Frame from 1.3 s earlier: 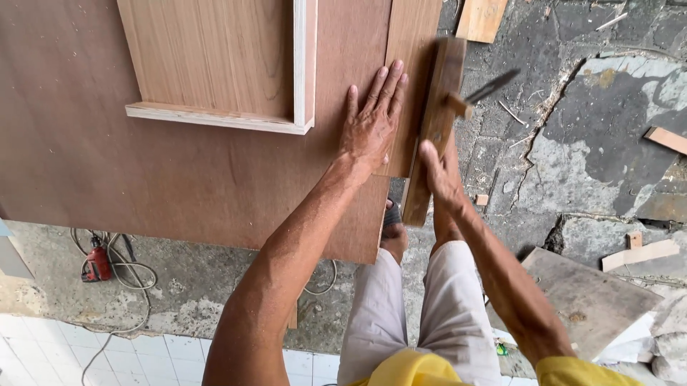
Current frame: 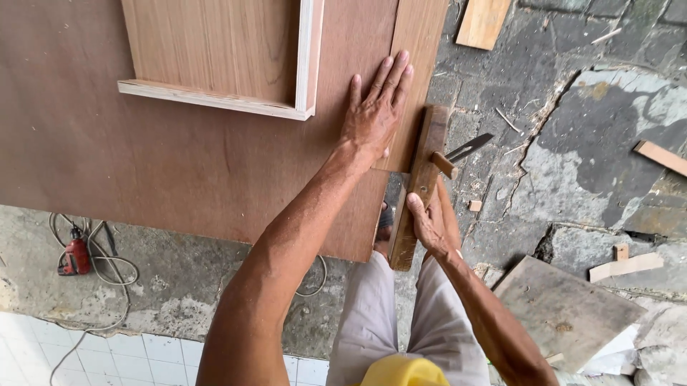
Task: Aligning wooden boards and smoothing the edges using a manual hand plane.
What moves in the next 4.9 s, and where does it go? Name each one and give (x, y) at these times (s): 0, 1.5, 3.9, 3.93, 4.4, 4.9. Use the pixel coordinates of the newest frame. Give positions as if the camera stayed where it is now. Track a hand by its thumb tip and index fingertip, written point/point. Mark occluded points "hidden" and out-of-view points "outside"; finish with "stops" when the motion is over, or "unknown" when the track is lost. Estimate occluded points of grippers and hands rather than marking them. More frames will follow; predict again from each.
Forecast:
wooden hand plane: (422, 184) (577, 62) (593, 59) stops
long thin wood-grain strip: (416, 70) outside hidden hidden hidden hidden
long plywood panel with raised edges: (220, 56) (220, 56) outside outside hidden hidden
left hand: (384, 151)/(405, 61) (425, 97)/(401, 51) outside outside unknown
right hand: (412, 195)/(421, 158) (620, 17)/(631, 14) unknown

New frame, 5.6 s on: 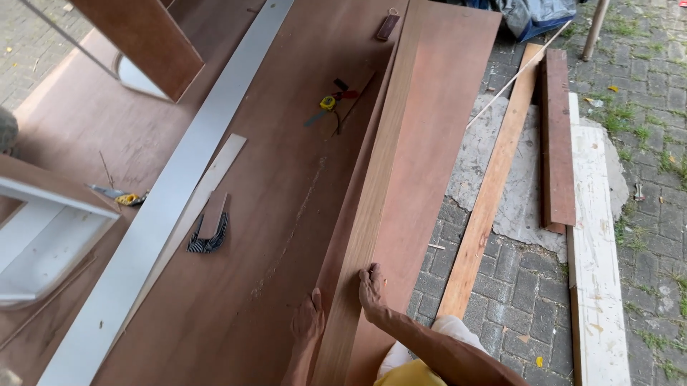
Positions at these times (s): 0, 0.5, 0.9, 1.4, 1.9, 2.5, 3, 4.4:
long thin wood-grain strip: (376, 188) (357, 214) (351, 223) (349, 216) (376, 201) (395, 222) (362, 267) (349, 309)
long plywood panel with raised edges: (352, 193) (343, 215) (363, 230) (363, 228) hidden hidden (373, 271) (373, 271)
left hand: (314, 293)/(314, 303) (309, 304)/(302, 304) (325, 302)/(305, 299) (328, 333)/(300, 313) (333, 356)/(325, 339) (359, 353)/(327, 330) (356, 330)/(333, 319) outside
right hand: (366, 270)/(367, 276) (347, 279)/(346, 276) (346, 277)/(345, 275) (371, 222)/(337, 202) (392, 185)/(364, 182) (424, 178)/(400, 182) (402, 218)/(371, 213) (384, 256)/(358, 245)

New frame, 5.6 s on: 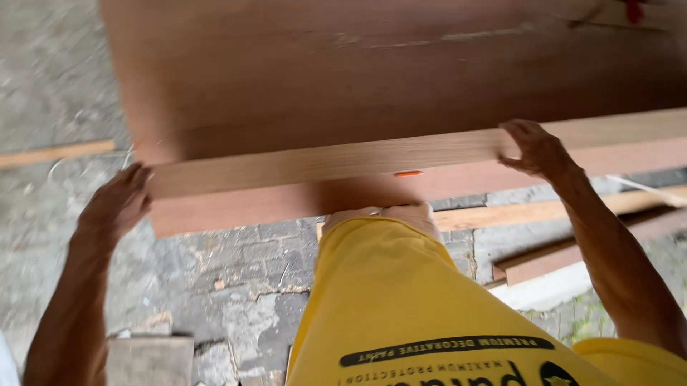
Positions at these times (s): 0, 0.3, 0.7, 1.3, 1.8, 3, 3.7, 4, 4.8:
long thin wood-grain strip: (472, 146) (479, 143) (460, 144) (398, 155) (376, 157) (372, 159) (344, 163) (364, 161) (466, 147)
left hand: (147, 197)/(153, 169) (137, 196)/(142, 173) (139, 196)/(144, 170) (149, 205)/(148, 169) (152, 209)/(149, 176) (235, 189)/(233, 171) (251, 191)/(246, 171) (249, 190)/(245, 171) (310, 182)/(303, 170)
right hand: (501, 155)/(505, 124) (509, 157)/(506, 126) (503, 157)/(501, 126) (503, 156)/(502, 124) (500, 158)/(499, 120) (324, 194)/(318, 176) (305, 182)/(307, 175) (304, 182)/(307, 174) (417, 176)/(411, 157)

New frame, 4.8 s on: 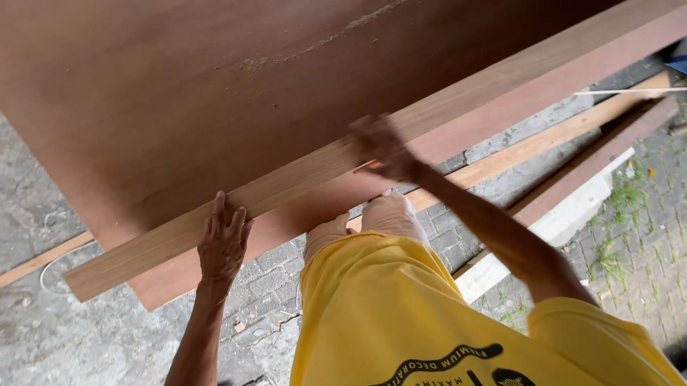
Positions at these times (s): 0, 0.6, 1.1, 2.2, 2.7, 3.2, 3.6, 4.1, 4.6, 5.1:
long thin wood-grain strip: (392, 131) (389, 130) (416, 119) (520, 65) (521, 68) (514, 74) (489, 83) (448, 100) (415, 117) (384, 135)
left hand: (252, 218)/(241, 209) (252, 215)/(243, 208) (332, 184)/(317, 163) unknown
right hand: (357, 174)/(346, 157) (365, 163)/(357, 146) (364, 159)/(358, 143) (542, 75)/(537, 44) (547, 78)/(543, 46) (551, 80)/(549, 39) (579, 57)/(576, 28) (559, 67)/(562, 39) (468, 99)/(488, 74) (467, 105)/(479, 71)

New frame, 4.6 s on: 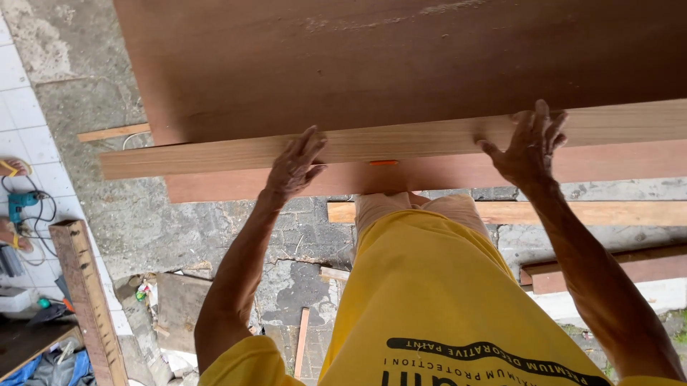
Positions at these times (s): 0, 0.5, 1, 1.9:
long thin wood-grain strip: (413, 139) (380, 145) (399, 143) (343, 144)
left hand: (327, 164)/(325, 137) (352, 168)/(348, 142) (352, 164)/(348, 143) (298, 165)/(285, 147)
right hand: (479, 142)/(518, 122) (473, 148)/(509, 115) (473, 147)/(510, 116) (517, 128)/(515, 121)

